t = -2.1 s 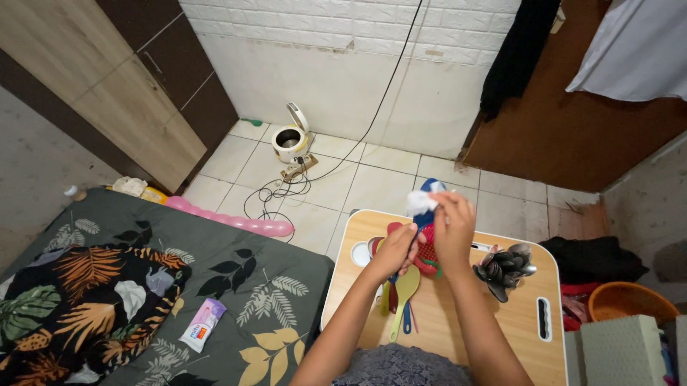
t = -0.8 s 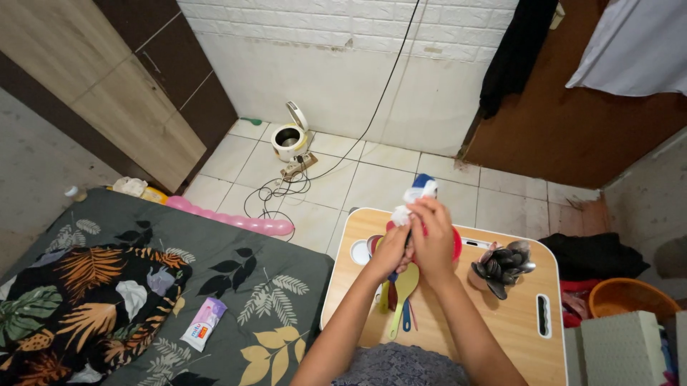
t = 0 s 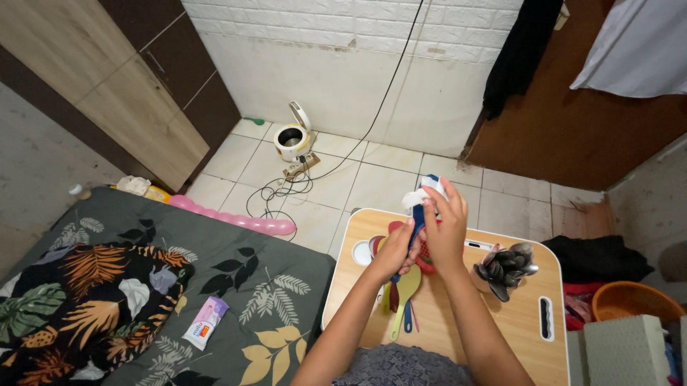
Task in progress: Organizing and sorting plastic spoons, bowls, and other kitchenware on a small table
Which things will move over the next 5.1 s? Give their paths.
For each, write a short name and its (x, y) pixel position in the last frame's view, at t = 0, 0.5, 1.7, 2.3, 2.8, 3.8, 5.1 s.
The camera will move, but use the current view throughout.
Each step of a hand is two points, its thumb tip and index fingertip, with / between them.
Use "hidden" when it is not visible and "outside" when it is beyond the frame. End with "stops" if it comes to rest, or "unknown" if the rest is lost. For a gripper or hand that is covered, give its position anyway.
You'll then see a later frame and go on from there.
dark blue rice paddle: (420, 213) (422, 214) (423, 201) (423, 198) (420, 197) (423, 201) (424, 212)
white wet wipe: (420, 195) (424, 196) (412, 203) (410, 205) (406, 206) (411, 205) (429, 194)
right hand: (426, 202)/(423, 189) (433, 201)/(431, 188) (416, 216)/(413, 197) (413, 219)/(411, 198) (411, 221)/(410, 197) (418, 221)/(418, 197) (439, 206)/(440, 183)

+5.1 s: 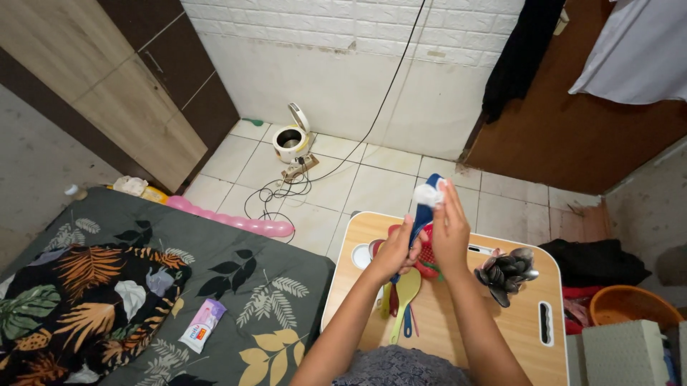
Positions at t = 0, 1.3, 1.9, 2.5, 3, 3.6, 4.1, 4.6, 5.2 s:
dark blue rice paddle: (424, 212) (422, 205) (425, 214) (429, 215) (412, 203) (402, 200) (407, 202) (429, 214) (418, 215)
white wet wipe: (428, 195) (412, 209) (429, 200) (435, 197) (407, 228) (394, 270) (402, 250) (420, 206) (412, 230)
left hand: (408, 212)/(426, 244) (406, 214)/(414, 254) (421, 227)/(421, 233) (422, 230)/(429, 225) (396, 212)/(413, 222) (392, 211)/(403, 206) (399, 213)/(411, 213) (427, 240)/(426, 230) (414, 242)/(415, 227)
right hand: (439, 206)/(439, 184) (424, 226)/(422, 201) (443, 208)/(438, 195) (441, 214)/(436, 199) (404, 240)/(401, 232) (390, 266)/(392, 260) (397, 252)/(397, 241) (431, 229)/(424, 216) (416, 236)/(409, 227)

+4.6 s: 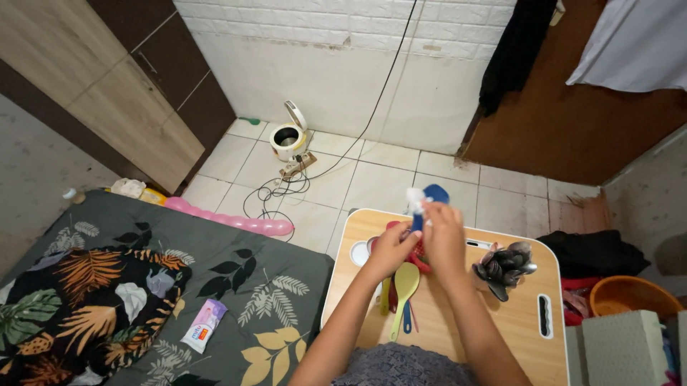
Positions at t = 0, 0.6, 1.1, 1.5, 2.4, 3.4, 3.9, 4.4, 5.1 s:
dark blue rice paddle: (425, 208) (414, 209) (418, 208) (432, 216) (402, 216) (482, 234) (458, 243) (456, 241) (453, 230)
white wet wipe: (416, 200) (408, 224) (410, 218) (424, 219) (450, 248) (482, 249) (458, 250) (454, 248) (434, 256)
left hand: (423, 234)/(423, 224) (411, 236)/(412, 221) (410, 227)/(412, 235) (427, 230)/(420, 241) (397, 226)/(392, 211) (463, 229)/(469, 213) (438, 244)/(438, 224) (391, 259)/(388, 254) (393, 267)/(378, 253)
right hand: (427, 223)/(420, 210) (413, 231)/(405, 221) (415, 224)/(407, 216) (431, 227)/(422, 218) (465, 245)/(454, 238) (490, 230)/(487, 225) (462, 236)/(459, 231) (462, 232)/(473, 215) (440, 239)/(442, 224)

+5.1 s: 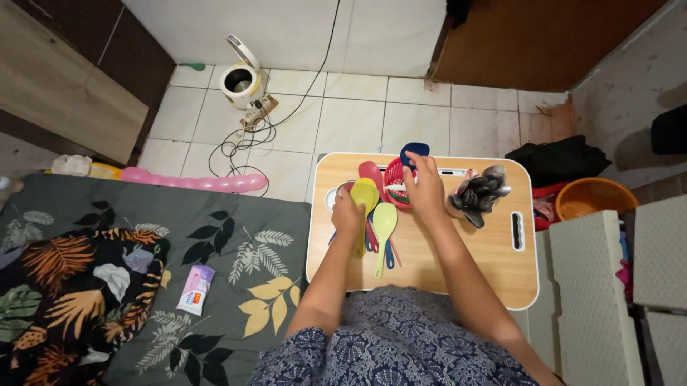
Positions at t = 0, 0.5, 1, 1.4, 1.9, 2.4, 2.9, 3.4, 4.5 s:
white wet wipe: (400, 187) (403, 188) (398, 187) (418, 172) (408, 185) (407, 184) (412, 185) (394, 179) (419, 163)
large olive green spoon: (363, 199) (361, 202) (368, 181) (414, 155) (402, 172) (399, 165) stops
small olive green spoon: (370, 199) (370, 199) (370, 199) (370, 199) (370, 199) (367, 202) (368, 197) (372, 161) (411, 147)
left hand: (364, 204)/(346, 193) (361, 204)/(358, 204) (366, 169)/(362, 165) (403, 151)/(405, 142) (371, 182)/(365, 174) (366, 214)/(353, 198) (364, 206)/(360, 200) (367, 169)/(366, 160) (403, 146)/(402, 137)
right hand: (405, 169)/(405, 153) (410, 169)/(410, 155) (400, 168)/(399, 155) (427, 153)/(425, 143) (412, 167)/(413, 165) (415, 169)/(418, 158) (416, 168)/(420, 155) (399, 157)/(398, 147) (433, 141)/(430, 134)

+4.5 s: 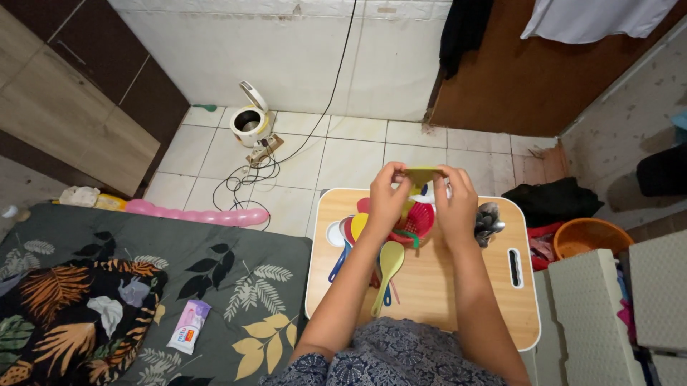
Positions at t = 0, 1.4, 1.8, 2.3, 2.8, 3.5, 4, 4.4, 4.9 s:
white wet wipe: (425, 195) (414, 219) (414, 218) (416, 219) (413, 223) (398, 214) (427, 201) (420, 217) (417, 218)
small olive green spoon: (419, 178) (392, 219) stops
yellow plastic spoon: (360, 227) (360, 227) (359, 236) (360, 234) (362, 233) (376, 189) (425, 182) (415, 203) (411, 206)
left hand: (410, 179)/(410, 171) (359, 225)/(355, 215) (361, 250)/(348, 233) (364, 253)/(354, 234) (365, 250)/(355, 230) (388, 207)/(363, 180) (418, 190)/(415, 165) (404, 195)/(406, 191) (381, 204)/(383, 196)
right hand: (438, 176)/(435, 169) (426, 204)/(422, 199) (427, 204)/(426, 195) (427, 205)/(429, 194) (420, 207)/(421, 196) (400, 190)/(400, 181) (425, 180)/(425, 179) (419, 199)/(420, 189) (422, 199)/(422, 197)

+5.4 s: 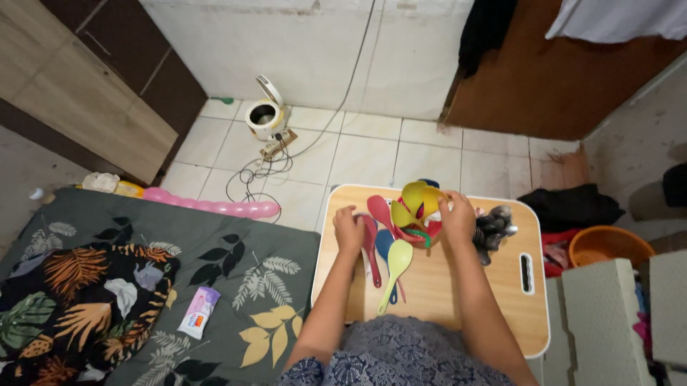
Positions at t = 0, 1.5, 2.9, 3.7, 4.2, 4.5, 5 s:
white wet wipe: (434, 217) (437, 216) (437, 207) (427, 211) (428, 219) (432, 220) (399, 211)
yellow plastic spoon: (426, 202) (440, 196) hidden hidden (425, 193) (425, 193) hidden
pale green rice paddle: (397, 266) (408, 259) (429, 190) (428, 197) (425, 204) (430, 204) (400, 218)
left hand: (360, 217)/(355, 208) (403, 246)/(395, 237) (419, 174)/(419, 170) (417, 193)/(416, 190) (415, 198)/(414, 188) (401, 194)/(400, 187) (368, 218)/(362, 214)
right hand: (442, 197)/(444, 193) (444, 196)/(440, 186) (444, 177)/(444, 177) (437, 187)/(438, 183) (435, 200)/(443, 200) (439, 202)/(449, 199) (400, 194)/(405, 185)

